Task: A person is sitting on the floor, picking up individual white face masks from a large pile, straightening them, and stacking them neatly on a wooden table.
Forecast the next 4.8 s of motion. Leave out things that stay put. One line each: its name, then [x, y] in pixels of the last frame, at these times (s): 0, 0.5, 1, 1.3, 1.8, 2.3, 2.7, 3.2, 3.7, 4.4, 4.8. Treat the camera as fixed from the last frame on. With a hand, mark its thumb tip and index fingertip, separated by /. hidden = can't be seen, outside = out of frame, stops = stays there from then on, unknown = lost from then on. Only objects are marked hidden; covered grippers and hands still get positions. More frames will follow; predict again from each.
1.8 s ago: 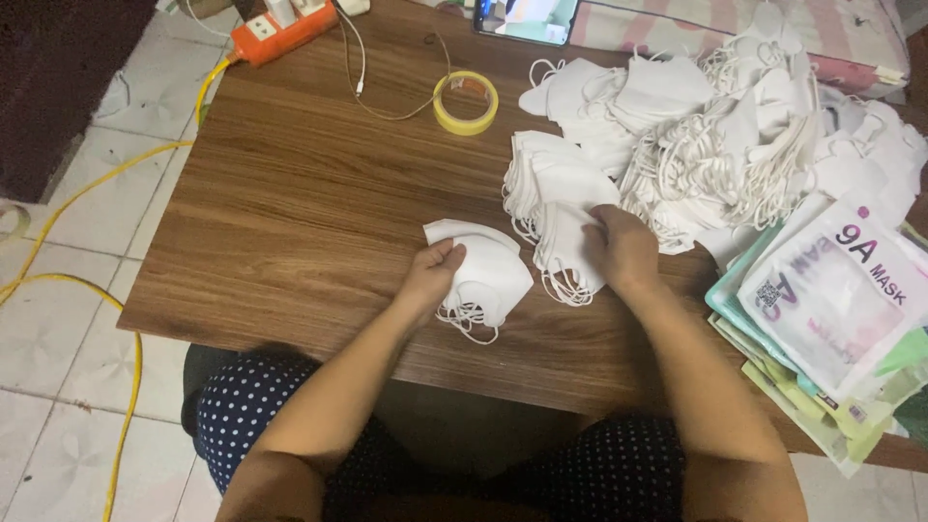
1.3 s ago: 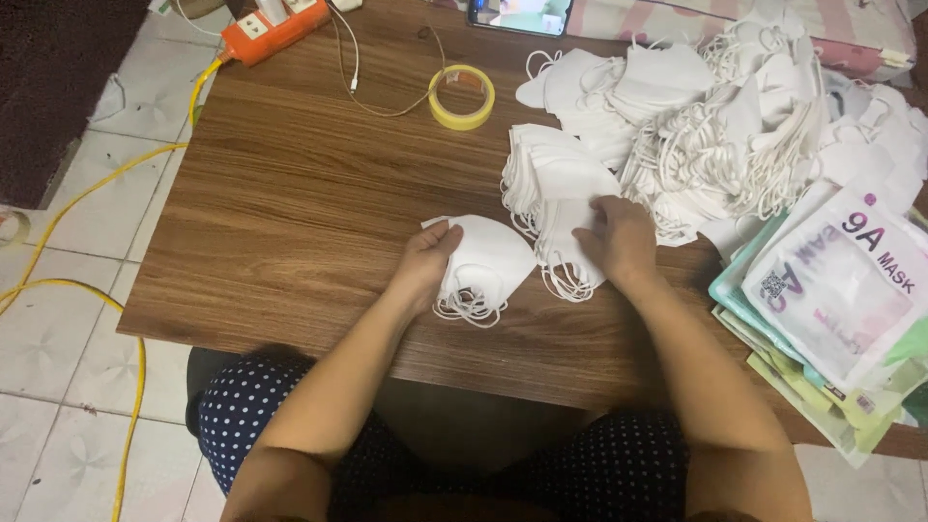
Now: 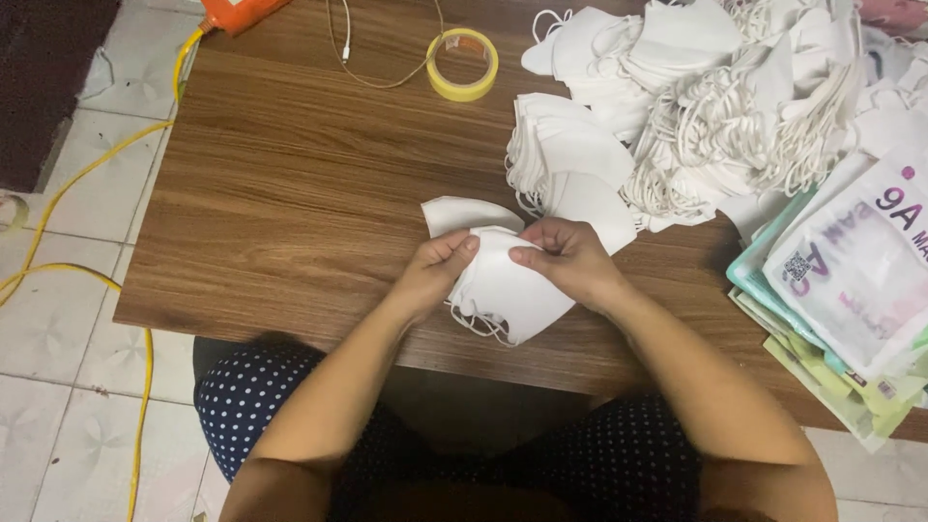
stack of white face masks: [496, 284] [499, 287] [483, 257] [481, 258] [476, 261] [495, 275] [487, 269] [482, 261] [478, 261] [485, 264] [485, 265]
white face mask: [519, 283] [513, 289] [486, 256] [484, 256] hidden hidden hidden hidden hidden hidden hidden
white face mask: [592, 210] [592, 210] [574, 216] [572, 220] [537, 263] [505, 273] [491, 265] [485, 259] [481, 258] [488, 262] [487, 263]
left hand: [471, 239]/[490, 242] [480, 251]/[495, 251] [442, 221]/[451, 214] [443, 221]/[458, 217] [461, 224]/[475, 221] [477, 235]/[489, 234] [459, 228]/[473, 223] [446, 222]/[459, 217] [449, 229]/[459, 218] [450, 233]/[468, 217] [459, 235]/[469, 222]
right hand: [511, 256]/[519, 246] [507, 258]/[513, 251] [585, 225]/[596, 184] [590, 214]/[600, 194] [544, 236]/[548, 225] [505, 245]/[512, 240] [499, 258]/[515, 234] [570, 213]/[577, 192] [584, 226]/[606, 185] [584, 227]/[606, 188] [591, 213]/[612, 192]

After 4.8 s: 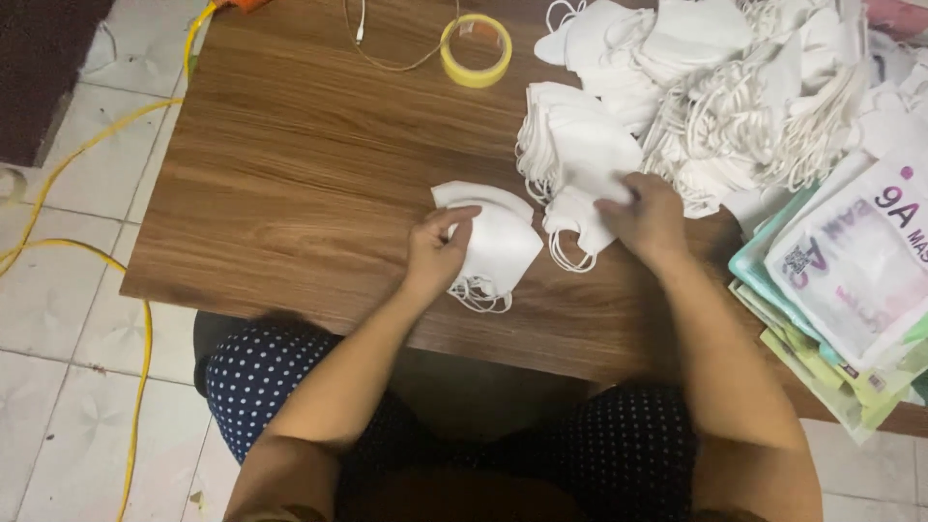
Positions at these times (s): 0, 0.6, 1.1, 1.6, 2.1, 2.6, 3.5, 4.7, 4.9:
white face mask: [586, 213] [505, 249] [493, 246] [492, 249] [489, 236] hidden hidden hidden hidden
white face mask: hidden [580, 198] [580, 198] [573, 207] [573, 194] [506, 248] [500, 243] hidden hidden
white face mask: hidden hidden hidden hidden hidden [590, 190] [572, 204] [514, 253] [512, 257]
left hand: [470, 222]/[480, 210] [474, 203]/[482, 209] [466, 207]/[471, 212] [467, 210]/[472, 212] [465, 194]/[465, 192] [470, 209]/[482, 207] [456, 214]/[464, 212] [468, 210]/[485, 211] [479, 218]/[487, 215]
right hand: [600, 204]/[620, 185] [519, 238]/[527, 231] [581, 204]/[599, 173] [587, 216]/[608, 178] [604, 179]/[612, 166] [520, 223]/[525, 221] [582, 214]/[601, 171] [519, 227]/[522, 222] [517, 229]/[520, 223]

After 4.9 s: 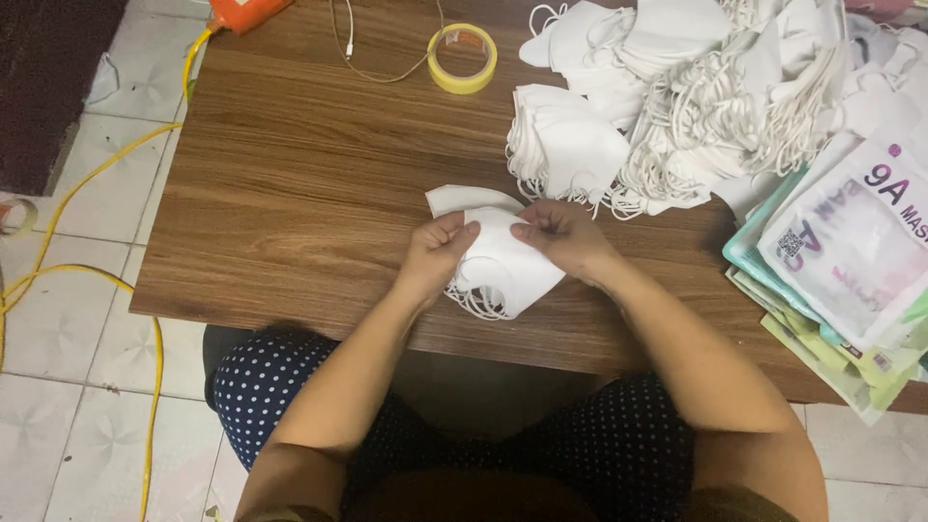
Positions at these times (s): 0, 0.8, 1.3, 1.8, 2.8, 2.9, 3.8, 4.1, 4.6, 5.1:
stack of white face masks: [500, 265] [488, 257] [488, 255] [500, 262] [491, 256] [492, 257] [501, 263] [501, 266] [476, 239] [363, 198]
small stack of white face masks: [470, 199] [470, 199] [470, 199] [470, 199] [470, 199] [470, 199] [470, 199] [470, 199] [470, 199] [476, 240]
white face mask: [509, 261] [492, 252] [491, 251] hidden hidden hidden hidden hidden hidden hidden
white face mask: [583, 152] [565, 162] [573, 170] [513, 259] [495, 249] [496, 251] hidden hidden hidden hidden
white face mask: hidden hidden hidden [577, 154] [556, 143] [556, 146] [513, 260] [508, 262] [475, 235] [361, 200]
left hand: [474, 224]/[482, 221] [456, 218]/[466, 213] [459, 215]/[468, 211] [470, 219]/[480, 217] [465, 222]/[474, 216] [464, 223]/[473, 218] [471, 219]/[480, 214] [469, 221]/[482, 217] [450, 214]/[453, 206] [317, 166]/[322, 139]
right hand: [513, 232]/[516, 227] [568, 182]/[594, 128] [583, 159]/[591, 147] [510, 236]/[517, 237] [563, 162]/[573, 117] [564, 169]/[575, 125] [506, 253]/[517, 235] [498, 254]/[512, 240] [514, 219]/[517, 221] [467, 248]/[482, 176]

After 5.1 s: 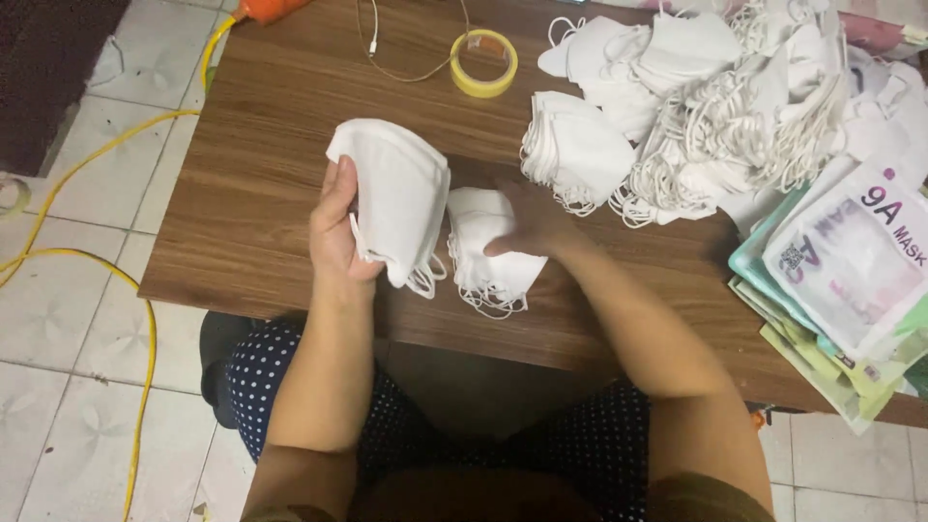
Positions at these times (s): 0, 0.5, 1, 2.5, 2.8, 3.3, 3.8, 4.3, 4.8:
stack of white face masks: [392, 200] [435, 211] [512, 253] [516, 261] [520, 259] [511, 252] [517, 251] stops
small stack of white face masks: [493, 246] [580, 215] [604, 193] [616, 187] stops
white face mask: [397, 203] [441, 213] [520, 250] hidden hidden hidden hidden hidden hidden
white face mask: hidden hidden [601, 186] [525, 257] [525, 255] [514, 247] [521, 247] hidden hidden
white face mask: hidden hidden hidden [614, 187] [614, 187] [598, 200] [599, 201] [526, 256] [527, 250]
left hand: [350, 166]/[355, 140] [385, 181]/[389, 159] [486, 219]/[489, 210] [486, 217]/[501, 214] [497, 228]/[501, 218] [480, 221]/[483, 209] [486, 219]/[493, 211] [482, 216]/[493, 209] [490, 220]/[491, 214]
right hand: [483, 254]/[499, 184] [574, 219]/[595, 165] [592, 207]/[626, 149] [525, 234]/[533, 224] [539, 224]/[540, 219] [606, 205]/[619, 179] [625, 176]/[633, 164] [532, 228]/[536, 219] [589, 199]/[600, 178]

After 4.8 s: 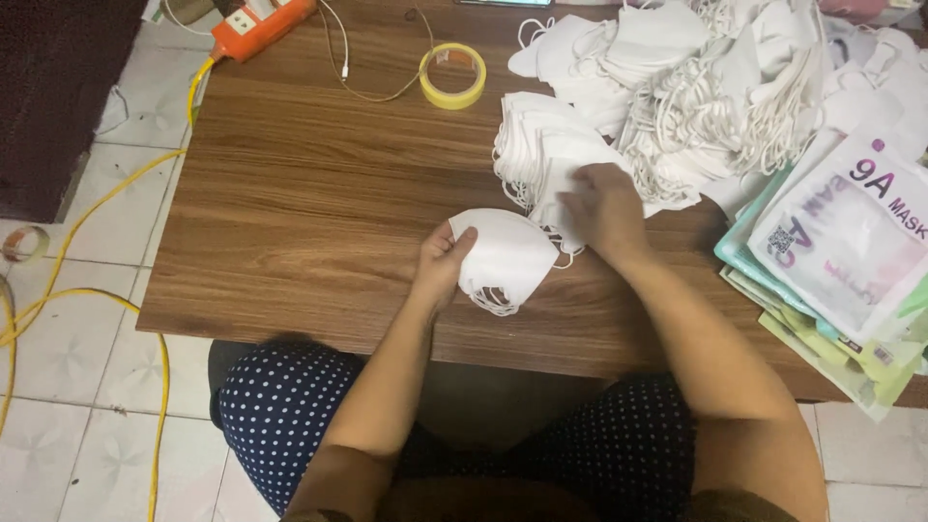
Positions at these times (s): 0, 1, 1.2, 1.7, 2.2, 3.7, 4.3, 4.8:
white face mask: [571, 196] [585, 195] [561, 234] [510, 267] [510, 266] hidden hidden hidden
white face mask: hidden hidden hidden [575, 187] [573, 194] [517, 269] [517, 264] hidden
white face mask: hidden hidden hidden hidden hidden [571, 175] [574, 181] [541, 252]
left hand: [471, 229]/[474, 222] [481, 245]/[488, 230] [474, 236]/[479, 226] [466, 231]/[476, 232] [467, 229]/[475, 234] [477, 236]/[482, 236] [474, 232]/[481, 232] [473, 229]/[482, 228]
right hand: [567, 197]/[576, 176] [610, 155]/[619, 150] [557, 202]/[560, 187] [554, 202]/[560, 182] [577, 207]/[587, 176] [576, 171]/[583, 155] [597, 183]/[604, 153] [551, 228]/[552, 222]

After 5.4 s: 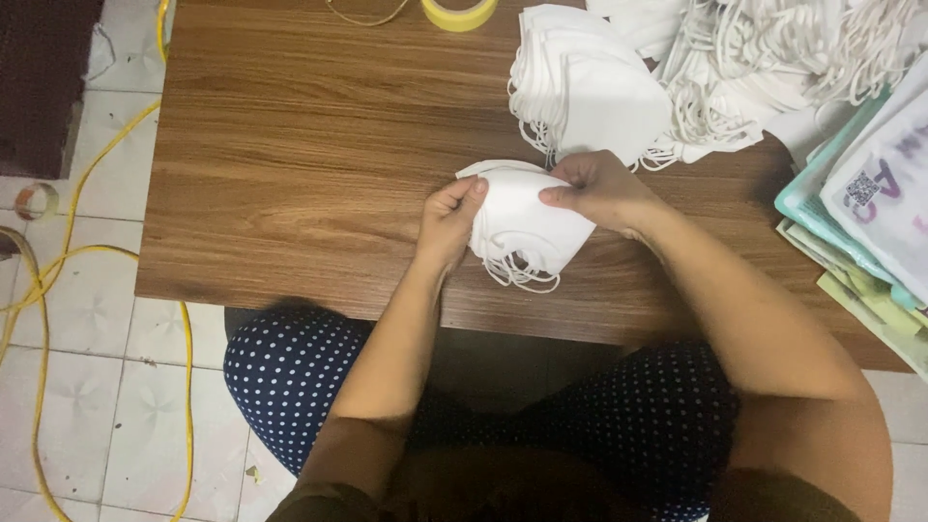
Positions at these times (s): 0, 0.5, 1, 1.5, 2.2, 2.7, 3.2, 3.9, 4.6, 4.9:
white face mask: [612, 110] [612, 110] [596, 120] [591, 120] [590, 130] [542, 232] [531, 234] [520, 230] hidden hidden
white face mask: hidden hidden hidden hidden hidden [602, 108] [602, 108] [587, 121] [530, 217] [524, 225]
right hand: [541, 195]/[550, 188] [578, 141]/[585, 110] [604, 139]/[639, 73] [616, 113]/[628, 78] [617, 102]/[625, 89] [556, 193]/[553, 189] [534, 200]/[536, 198] [595, 143]/[624, 88] [546, 185]/[550, 175] [541, 195]/[546, 192]

